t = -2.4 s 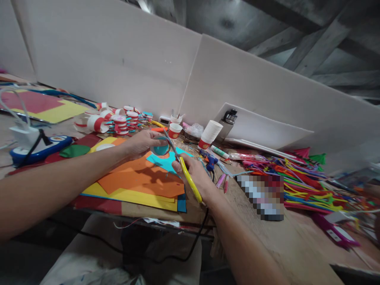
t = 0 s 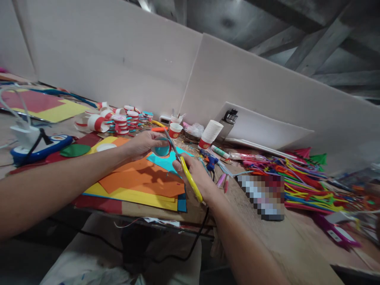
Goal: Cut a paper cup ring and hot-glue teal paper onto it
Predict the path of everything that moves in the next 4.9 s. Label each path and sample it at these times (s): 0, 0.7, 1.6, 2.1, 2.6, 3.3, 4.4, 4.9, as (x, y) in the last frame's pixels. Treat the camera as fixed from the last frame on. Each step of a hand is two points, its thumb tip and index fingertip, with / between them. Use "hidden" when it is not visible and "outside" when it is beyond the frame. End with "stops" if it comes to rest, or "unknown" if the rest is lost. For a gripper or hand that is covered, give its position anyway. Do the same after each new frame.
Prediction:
yellow-handled scissors: (183, 163) (184, 162) (183, 162) (183, 162) (184, 162) (193, 155) (192, 158) (190, 158)
red cup ring with teal paper: (161, 147) (162, 147) (163, 147) (163, 147) (163, 147) (167, 150) (174, 137) (173, 141)
left hand: (169, 144)/(170, 145) (169, 141)/(170, 142) (172, 143)/(171, 144) (171, 143)/(170, 145) (172, 143)/(171, 145) (172, 150)/(174, 148) (182, 133)/(180, 134) (180, 140)/(178, 138)
right hand: (171, 162)/(180, 169) (172, 161)/(178, 167) (172, 162)/(179, 168) (170, 162)/(179, 168) (172, 162)/(179, 168) (179, 154)/(183, 152) (184, 153)/(181, 154) (181, 156)/(180, 155)

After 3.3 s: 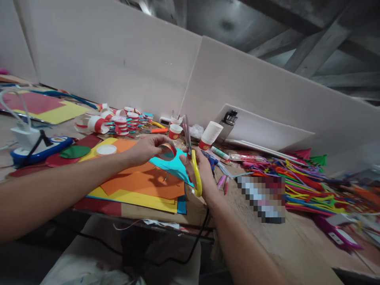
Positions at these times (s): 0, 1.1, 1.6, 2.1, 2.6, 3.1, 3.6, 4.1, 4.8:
yellow-handled scissors: (193, 157) (192, 160) (190, 160) (189, 161) stops
red cup ring with teal paper: (167, 151) (174, 139) (173, 143) (172, 144) (171, 143) (170, 142) stops
left hand: (172, 152)/(174, 150) (181, 135)/(180, 136) (180, 141)/(178, 140) (179, 143)/(177, 140) (178, 141)/(176, 139) (178, 141)/(177, 138) (179, 142)/(178, 139) (178, 143)/(177, 140) (176, 143)/(176, 141)
right hand: (179, 155)/(183, 153) (184, 155)/(181, 156) (180, 158)/(180, 156) (179, 158)/(180, 161) (178, 158)/(180, 162) (178, 158)/(180, 162) (178, 158)/(180, 161) (178, 159)/(184, 166) (177, 159)/(184, 167)

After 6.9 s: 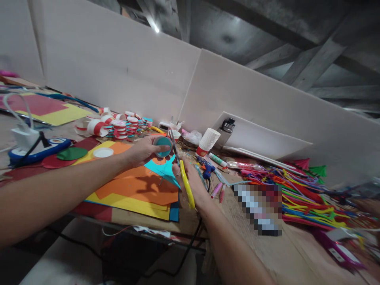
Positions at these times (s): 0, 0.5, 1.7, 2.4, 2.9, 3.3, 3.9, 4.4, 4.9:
right hand: (172, 164)/(172, 165) (172, 164)/(176, 169) (171, 165)/(175, 169) (171, 165)/(174, 170) (171, 165)/(177, 173) (170, 166)/(176, 172) (171, 166)/(175, 171) (170, 166)/(175, 173) (170, 166)/(172, 170)

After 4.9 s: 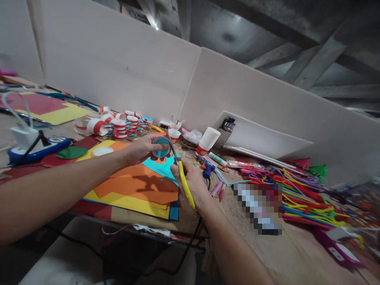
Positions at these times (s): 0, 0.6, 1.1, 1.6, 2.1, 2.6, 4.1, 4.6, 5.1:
yellow-handled scissors: (180, 168) (181, 168) (181, 168) (181, 168) (181, 168) (181, 169) (182, 168) (188, 165) (186, 166)
right hand: (170, 165)/(172, 169) (171, 165)/(178, 173) (171, 165)/(174, 171) (171, 166)/(176, 172) (171, 165)/(176, 172) (171, 166)/(175, 172) (172, 165)/(180, 174) (177, 162)/(184, 170) (176, 162)/(180, 168)

